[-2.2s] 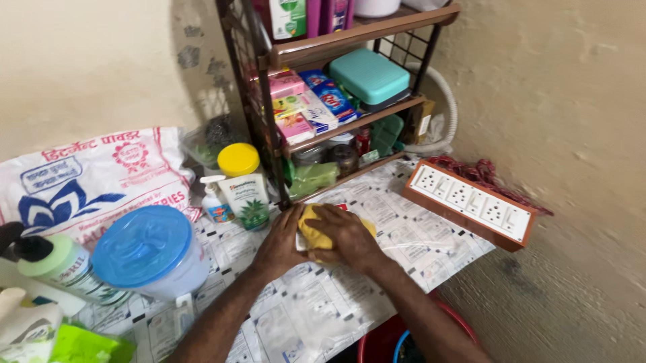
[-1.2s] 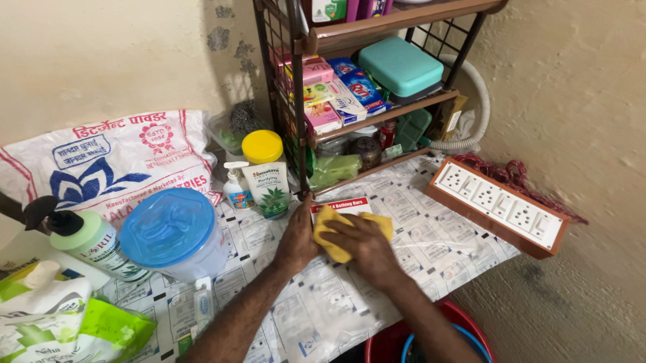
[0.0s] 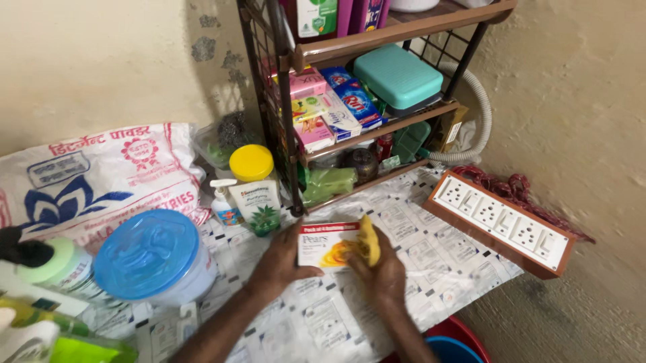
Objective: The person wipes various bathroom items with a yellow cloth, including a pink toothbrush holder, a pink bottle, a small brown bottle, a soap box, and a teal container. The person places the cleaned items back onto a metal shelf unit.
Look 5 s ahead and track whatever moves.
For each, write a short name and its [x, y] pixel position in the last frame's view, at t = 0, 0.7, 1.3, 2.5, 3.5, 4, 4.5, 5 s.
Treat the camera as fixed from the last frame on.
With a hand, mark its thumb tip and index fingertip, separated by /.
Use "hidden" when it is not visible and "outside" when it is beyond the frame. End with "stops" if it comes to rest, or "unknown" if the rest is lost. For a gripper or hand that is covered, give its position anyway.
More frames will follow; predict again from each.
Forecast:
yellow cloth: [369, 241] [376, 236] [331, 220] [379, 240] [356, 238] [388, 236] [356, 273] [369, 280]
Pears soap box: [329, 245] [336, 232] [313, 231] [341, 226] [336, 243] [354, 234] [333, 226] [333, 226]
left hand: [323, 276]/[303, 216] [325, 260]/[302, 212] [314, 249]/[302, 217] [323, 247]/[319, 215] [327, 222]/[329, 208] [334, 225]/[331, 214] [318, 222]/[332, 220] [323, 221]/[323, 208]
right hand: [346, 257]/[372, 227] [370, 243]/[383, 212] [331, 230]/[327, 202] [381, 220]/[390, 208] [371, 252]/[359, 235] [386, 221]/[393, 203] [355, 272]/[361, 237] [361, 270]/[355, 243]

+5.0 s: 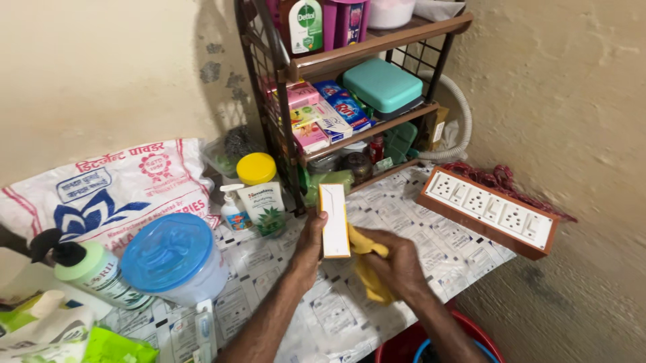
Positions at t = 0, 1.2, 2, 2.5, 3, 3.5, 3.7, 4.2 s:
yellow cloth: [368, 262] [391, 218] [350, 209] [366, 226] [339, 227] [335, 232] [348, 222] [371, 206]
Pears soap box: [334, 220] [358, 209] [332, 214] [341, 240] [336, 248] [329, 253] [334, 247] [348, 241]
left hand: [325, 214]/[325, 206] [345, 238]/[356, 190] [331, 230]/[323, 202] [346, 276]/[321, 220] [342, 266]/[318, 219] [336, 268]/[322, 229] [338, 269]/[323, 225] [338, 238]/[324, 242]
right hand: [361, 254]/[354, 231] [393, 214]/[392, 190] [350, 222]/[349, 197] [363, 245]/[362, 212] [351, 231]/[340, 217] [347, 244]/[339, 224] [357, 236]/[348, 220] [376, 231]/[374, 197]

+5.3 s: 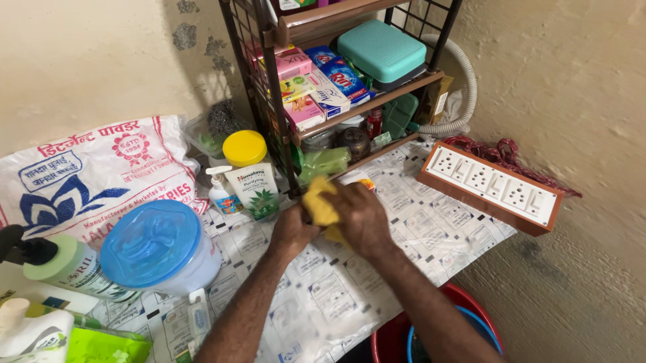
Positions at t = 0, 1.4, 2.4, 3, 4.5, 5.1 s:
yellow cloth: [323, 205] [396, 190] [383, 201] [361, 196] [367, 220] [401, 228]
Pears soap box: [355, 192] [360, 191] [342, 203] [330, 165] [346, 162] [329, 240]
left hand: [326, 227]/[319, 207] [369, 208]/[333, 162] [357, 218]/[339, 184] [330, 171]/[327, 170] [346, 149]/[329, 133] [329, 223]/[322, 226]
right hand: [336, 211]/[325, 194] [397, 189]/[404, 163] [389, 187]/[387, 174] [376, 214]/[361, 173] [379, 242]/[363, 214] [401, 128]/[406, 109]

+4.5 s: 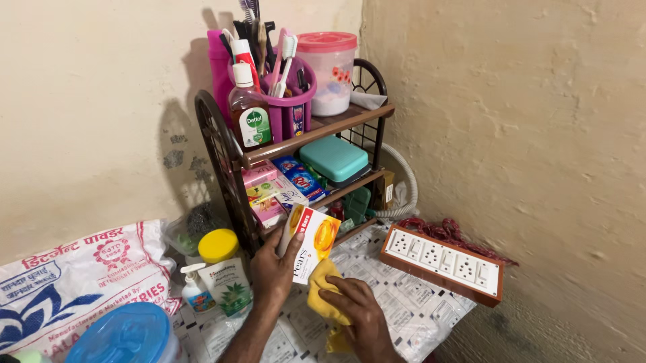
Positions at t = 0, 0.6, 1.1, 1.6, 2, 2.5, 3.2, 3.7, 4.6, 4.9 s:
yellow cloth: [327, 297] [360, 302] [360, 302] [360, 302] [360, 302] [360, 302] [360, 302] [355, 301] [271, 286] [262, 297]
Pears soap box: [309, 243] [301, 323] [287, 308] [287, 308] [287, 308] [287, 308] hidden hidden hidden hidden
teal soap case lid: [333, 157] [333, 157] [334, 144] [338, 149] [337, 148] [343, 149] [279, 312] [281, 310] [287, 299] [301, 292]
dark soap case base: [349, 178] [349, 178] [341, 174] [334, 170] [329, 168] [338, 173] [284, 343] [289, 342] [271, 342] [265, 342]
left hand: [302, 234]/[288, 221] [296, 304]/[290, 309] [331, 158]/[313, 143] [320, 147]/[302, 134] [299, 139]/[293, 139] [311, 151]/[301, 139] [268, 355]/[252, 330] [282, 362]/[226, 297] [287, 346]/[250, 293] [282, 348]/[257, 294]
right hand: [341, 319]/[323, 292] [350, 211]/[353, 195] [326, 196]/[344, 144] [329, 178]/[345, 142] [334, 175]/[356, 140] [359, 188]/[374, 145] [326, 335]/[297, 285] [366, 303]/[354, 284] [278, 310]/[273, 289] [267, 319]/[260, 299]

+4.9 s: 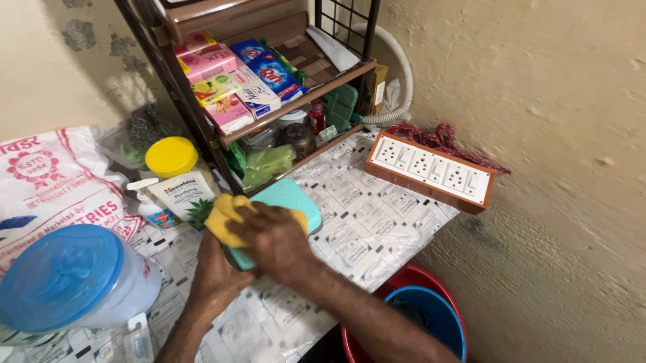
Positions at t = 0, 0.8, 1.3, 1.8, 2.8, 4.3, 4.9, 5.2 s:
yellow cloth: [234, 220] [275, 236] [261, 208] [274, 190] [193, 243] [260, 225] [259, 195] [238, 207]
teal soap case lid: [281, 214] [262, 220] [263, 229] [270, 227] [275, 224] [257, 223] [258, 227] [260, 231]
dark soap case base: [242, 265] hidden hidden hidden [249, 276] hidden hidden hidden
left hand: [264, 268]/[232, 216] [264, 270]/[212, 216] [263, 274]/[213, 213] [264, 276]/[214, 212] [148, 239]/[221, 219] [260, 260]/[217, 208] [261, 257]/[220, 205] [264, 257]/[224, 206]
right hand: [244, 242]/[234, 222] [304, 238]/[294, 247] [300, 214]/[282, 208] [291, 180]/[284, 165] [255, 275]/[210, 243] [295, 239]/[275, 239] [282, 208]/[263, 193] [262, 211]/[247, 195]

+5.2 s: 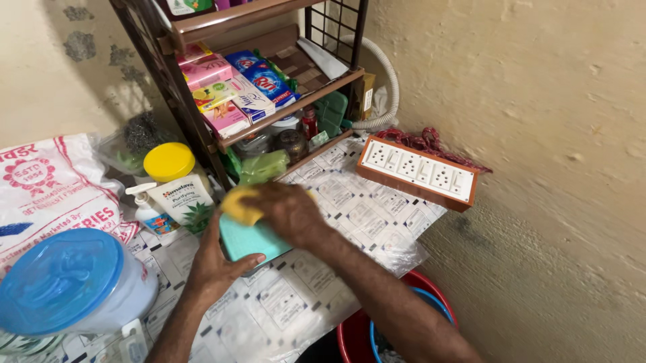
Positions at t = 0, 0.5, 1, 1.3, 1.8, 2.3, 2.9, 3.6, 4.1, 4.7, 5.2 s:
yellow cloth: [245, 204] [295, 235] [344, 222] [368, 229] stops
teal soap case lid: [257, 234] [262, 223] [267, 227] [260, 230] [261, 231] [260, 232] [271, 215] [338, 183] [334, 179] stops
dark soap case base: hidden hidden hidden [269, 258] [276, 255] [267, 259] [268, 246] [266, 236] [265, 237] [266, 230] [269, 233]
pink soap bar: hidden hidden hidden hidden hidden hidden [272, 239] [272, 239] [272, 239] [274, 225] [279, 217]
left hand: [263, 259]/[221, 210] [260, 261]/[213, 212] [265, 276]/[203, 217] [266, 282]/[211, 218] [267, 279]/[211, 220] [267, 280]/[208, 220] [261, 281]/[213, 220] [262, 283]/[213, 222] [261, 285]/[209, 226] [279, 259]/[253, 205] [283, 255]/[262, 206]
right hand: [260, 214]/[246, 198] [309, 256]/[292, 253] [344, 240]/[327, 203] [275, 268]/[226, 209] [274, 264]/[218, 213] [267, 281]/[215, 212] [270, 250]/[229, 185] [309, 195]/[310, 163] [297, 227]/[294, 208] [277, 247]/[281, 212] [277, 235]/[277, 209]

